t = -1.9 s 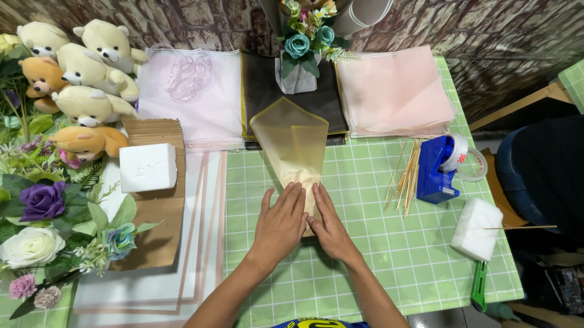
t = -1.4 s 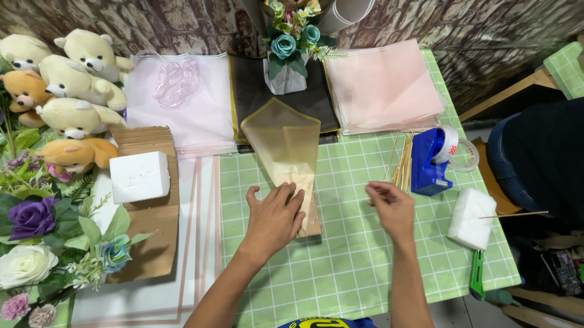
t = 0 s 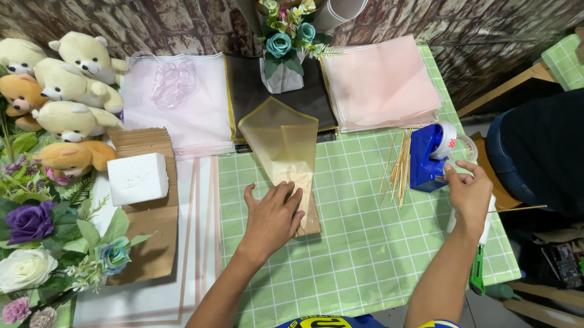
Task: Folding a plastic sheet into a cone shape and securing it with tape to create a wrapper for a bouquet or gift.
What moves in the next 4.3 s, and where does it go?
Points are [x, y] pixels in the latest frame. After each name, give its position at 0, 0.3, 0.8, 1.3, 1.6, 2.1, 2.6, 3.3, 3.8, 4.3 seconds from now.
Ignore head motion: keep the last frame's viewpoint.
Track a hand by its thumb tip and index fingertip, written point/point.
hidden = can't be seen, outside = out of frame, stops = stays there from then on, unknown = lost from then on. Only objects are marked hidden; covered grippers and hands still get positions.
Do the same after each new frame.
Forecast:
right hand: [448, 166]/[456, 164] [446, 176]/[454, 177] [436, 187]/[437, 186] [429, 194]/[430, 192] [382, 192]/[383, 190] [307, 199]/[304, 194] [309, 201]/[318, 191] [310, 199]/[323, 192] [312, 201]/[315, 196] [382, 193]/[386, 184]

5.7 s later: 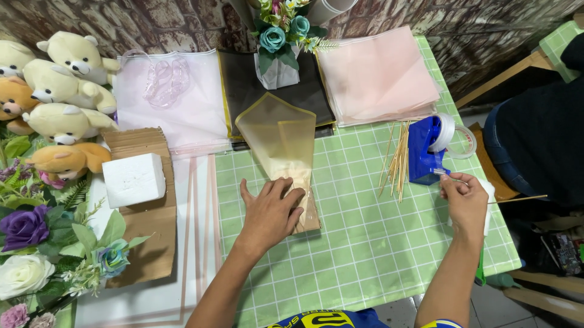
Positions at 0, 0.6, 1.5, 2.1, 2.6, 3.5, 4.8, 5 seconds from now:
left hand: [300, 207]/[300, 196] [298, 208]/[294, 197] [298, 213]/[280, 196] stops
right hand: [443, 175]/[450, 177] [436, 181]/[437, 179] [357, 186]/[356, 184] [287, 203]/[295, 202] [285, 203]/[286, 203] [294, 206]/[291, 203] [295, 209]/[286, 205] [295, 208]/[284, 205]

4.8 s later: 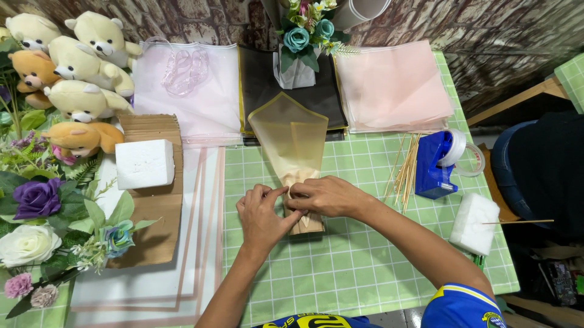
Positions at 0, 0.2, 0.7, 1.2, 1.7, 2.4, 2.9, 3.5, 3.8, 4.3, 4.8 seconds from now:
yellow plastic cone wrapper with cardboard base: [294, 160] [293, 160] [293, 161] [295, 162] [299, 161] [300, 164] [330, 172] [299, 163] [294, 156] [298, 162] [296, 166]
left hand: [297, 212]/[286, 191] [297, 212]/[286, 191] [306, 211]/[284, 193] [292, 196]/[281, 192] [296, 196]/[283, 189] [292, 197]/[283, 188] [304, 196]/[293, 169] [297, 190]/[282, 172] [292, 187]/[287, 175] [304, 207]/[285, 175] [306, 217]/[285, 172]
right hand: [300, 208]/[291, 203] [300, 207]/[289, 204] [323, 190]/[306, 182] [317, 193]/[319, 188] [320, 194]/[320, 189] [318, 200]/[322, 181] [315, 204]/[345, 164] [317, 183]/[316, 158] [327, 178]/[328, 165] [321, 185]/[324, 169] [318, 196]/[323, 168]

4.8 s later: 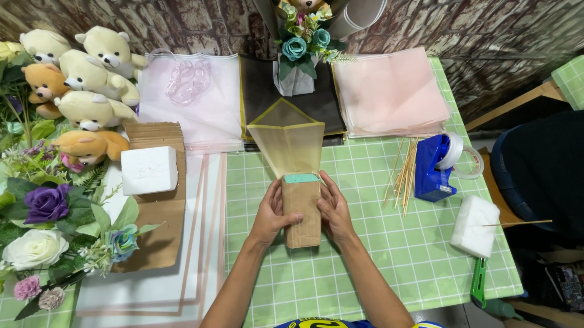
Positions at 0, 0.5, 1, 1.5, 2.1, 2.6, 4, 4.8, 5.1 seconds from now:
yellow plastic cone wrapper with cardboard base: [296, 170] [300, 174] [297, 158] [293, 160] [298, 162] [296, 161] [295, 158] [294, 161] [291, 163]
left hand: [305, 220]/[285, 177] [301, 210]/[282, 175] [299, 200]/[277, 170] [296, 185]/[263, 170] [300, 192]/[264, 171] [297, 190]/[266, 172] [278, 176]/[256, 162] [299, 196]/[266, 162] [302, 204]/[265, 163]
right hand: [317, 199]/[322, 172] [311, 207]/[322, 173] [309, 198]/[322, 166] [307, 183]/[320, 163] [307, 194]/[327, 167] [307, 193]/[323, 167] [327, 183]/[336, 161] [306, 191]/[319, 162] [305, 197]/[318, 166]

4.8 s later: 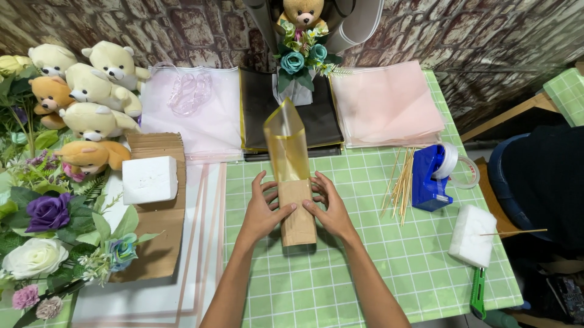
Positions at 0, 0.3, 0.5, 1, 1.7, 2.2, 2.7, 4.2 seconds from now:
yellow plastic cone wrapper with cardboard base: [292, 172] [289, 173] [285, 169] [239, 143] [236, 144] [235, 142] stops
left hand: [296, 207]/[264, 173] [299, 214]/[263, 174] [297, 215]/[261, 172] [255, 184]/[222, 149] [241, 172]/[215, 152] [237, 171]/[214, 152] [195, 159]/[203, 160] [301, 186]/[297, 174]
right hand: [303, 202]/[317, 172] [302, 208]/[316, 176] [298, 204]/[311, 171] [261, 174]/[269, 147] [253, 174]/[260, 149] [263, 168]/[265, 151] [353, 144]/[349, 156] [374, 143]/[371, 138]

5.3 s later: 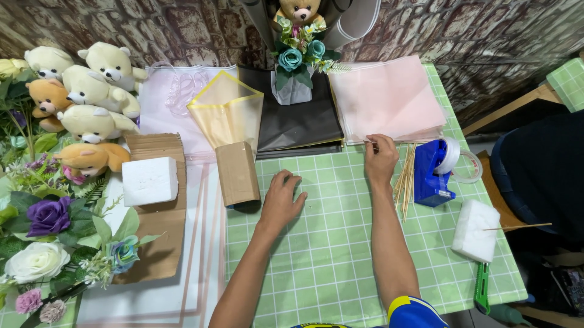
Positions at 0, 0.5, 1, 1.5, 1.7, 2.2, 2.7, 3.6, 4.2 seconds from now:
translucent pale pink plastic sheet: [387, 98] [387, 97] [386, 97] [387, 95] [384, 96] [334, 133] [301, 143] [303, 152] [320, 156]
left hand: [304, 194]/[299, 179] [303, 193]/[299, 179] [304, 193]/[299, 179] [303, 193]/[299, 180] [305, 194]/[300, 180] [306, 178]/[300, 167] [299, 180]/[299, 173] [291, 177]/[294, 172] [302, 184]/[301, 178]
right hand: [368, 140]/[368, 137] [371, 136]/[372, 131] [362, 138]/[363, 137] [374, 135]/[372, 134] [385, 130]/[384, 127] [325, 193]/[321, 190] [340, 195]/[349, 181] [317, 205]/[319, 206] [327, 193]/[334, 190]

